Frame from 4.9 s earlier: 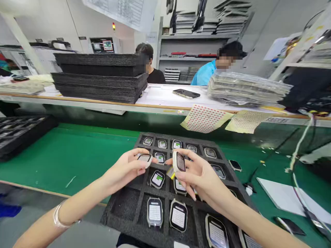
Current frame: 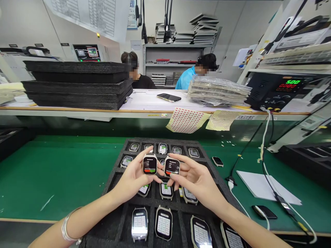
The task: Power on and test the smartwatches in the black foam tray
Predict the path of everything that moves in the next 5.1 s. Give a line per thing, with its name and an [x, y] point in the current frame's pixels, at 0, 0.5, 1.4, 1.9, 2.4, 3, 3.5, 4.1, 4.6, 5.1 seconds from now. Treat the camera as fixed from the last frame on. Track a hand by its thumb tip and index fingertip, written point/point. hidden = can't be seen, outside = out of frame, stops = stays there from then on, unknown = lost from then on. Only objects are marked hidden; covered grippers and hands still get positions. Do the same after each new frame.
silver smartwatch: [150, 165] [149, 167] [141, 173] [104, 214] [101, 219] [106, 220] stops
silver smartwatch with yellow tab: [172, 167] [174, 172] [160, 168] [112, 177] [121, 184] stops
silver smartwatch: [140, 223] [140, 223] [140, 223] [140, 223] [140, 223] [144, 226] [149, 170] [153, 164] [156, 171] [155, 172]
silver smartwatch: [163, 223] [163, 223] [163, 223] [163, 223] [163, 223] [162, 222] [167, 194] [173, 165] [179, 176] [180, 177]
left hand: [158, 173]/[154, 146] [157, 169]/[154, 147] [151, 186]/[141, 148] [107, 227]/[112, 204] [108, 226]/[116, 208] [138, 238]/[134, 212] [138, 197]/[146, 173] [156, 175]/[161, 156] [160, 171]/[164, 160] [159, 175]/[164, 160]
right hand: [172, 174]/[168, 154] [174, 167]/[167, 160] [158, 178]/[156, 154] [111, 185]/[107, 170] [136, 196]/[132, 187] [167, 223]/[152, 211] unknown

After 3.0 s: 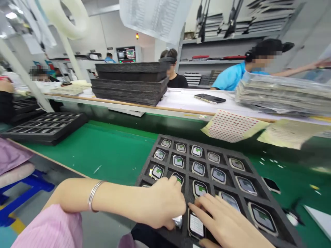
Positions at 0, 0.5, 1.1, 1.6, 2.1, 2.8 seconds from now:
silver smartwatch: [177, 220] [194, 168] [193, 165] [196, 172] stops
silver smartwatch: [197, 224] [206, 199] [217, 171] [225, 184] [227, 186] [230, 187]
left hand: [174, 227]/[169, 203] [190, 187]/[190, 170] [199, 175]/[205, 158] [203, 173]/[205, 163] [202, 176]/[206, 163] [204, 181]/[207, 164]

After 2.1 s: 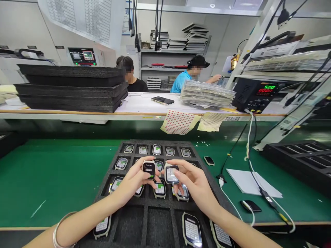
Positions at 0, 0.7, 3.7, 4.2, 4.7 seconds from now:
silver smartwatch: [148, 170] [149, 172] hidden [124, 145] [150, 162]
silver smartwatch: [172, 174] [173, 175] hidden [170, 161] [175, 166]

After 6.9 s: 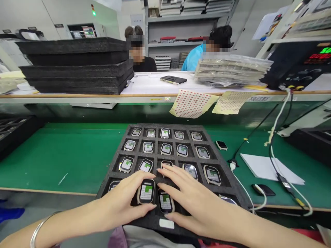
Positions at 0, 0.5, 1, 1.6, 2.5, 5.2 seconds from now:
silver smartwatch: [146, 192] [142, 201] stops
silver smartwatch: [165, 201] hidden hidden [175, 203] stops
silver smartwatch: [206, 206] [206, 206] [194, 179] [181, 153] [170, 157] hidden
silver smartwatch: [228, 200] [236, 216] [243, 223] [223, 179] [202, 158] hidden
left hand: [150, 203]/[156, 177] [173, 210]/[182, 199] [197, 218]/[200, 207] [186, 168]/[186, 146] [171, 159]/[175, 150] unknown
right hand: [172, 214]/[159, 186] [241, 227]/[231, 208] [247, 237]/[229, 212] [222, 191]/[202, 160] [196, 154]/[192, 150] unknown

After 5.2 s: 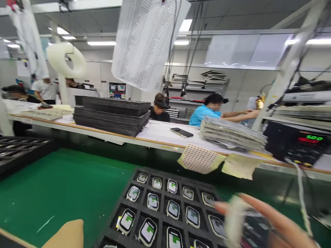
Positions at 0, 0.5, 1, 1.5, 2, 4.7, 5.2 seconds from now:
silver smartwatch: outside outside outside outside outside [28, 227] outside
silver smartwatch with yellow tab: [126, 220] [126, 220] [126, 220] [126, 220] [126, 220] [74, 190] [30, 177]
silver smartwatch: outside outside outside outside outside [64, 235] [20, 196]
silver smartwatch: outside outside outside outside outside [107, 239] [47, 197]
silver smartwatch: hidden hidden [167, 204] [166, 207] [162, 205] [144, 228] [72, 196]
silver smartwatch: hidden [187, 216] [195, 226] [193, 225] [195, 228] hidden [91, 198]
black foam tray of lit watches: [172, 217] [172, 217] [172, 217] [172, 217] [172, 217] [127, 195] [64, 184]

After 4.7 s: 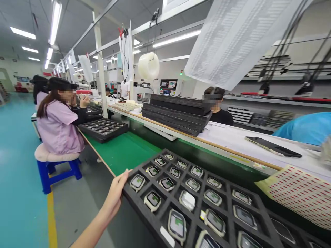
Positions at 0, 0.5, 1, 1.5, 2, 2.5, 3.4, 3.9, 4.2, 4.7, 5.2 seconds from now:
silver smartwatch: [137, 183] [117, 155] hidden hidden hidden hidden hidden hidden hidden hidden hidden
silver smartwatch with yellow tab: [152, 171] [124, 151] hidden hidden hidden hidden [127, 151] [127, 151] [127, 151] [127, 151] hidden
silver smartwatch: [153, 200] [121, 162] hidden hidden hidden hidden [126, 161] [126, 161] [126, 161] [126, 161] hidden
silver smartwatch: [177, 225] [130, 168] hidden hidden hidden hidden [130, 166] stops
silver smartwatch: [208, 242] [139, 174] [132, 173] stops
silver smartwatch: hidden [150, 182] [140, 181] stops
black foam tray of lit watches: [194, 198] [137, 163] [142, 160] stops
black foam tray of unlit watches: [295, 231] [295, 231] outside outside outside stops
black charging dock with white cable: hidden hidden hidden hidden hidden outside [220, 202] [224, 211] [223, 212] hidden hidden
dark-screen smartwatch: hidden [206, 186] [206, 186] [210, 199] [208, 203] [208, 203] [206, 190] [224, 217] [222, 217] [223, 223] [223, 225]
left hand: [130, 169]/[136, 171] [112, 150]/[109, 154] [176, 184]/[177, 183] [190, 214]/[183, 203] unknown

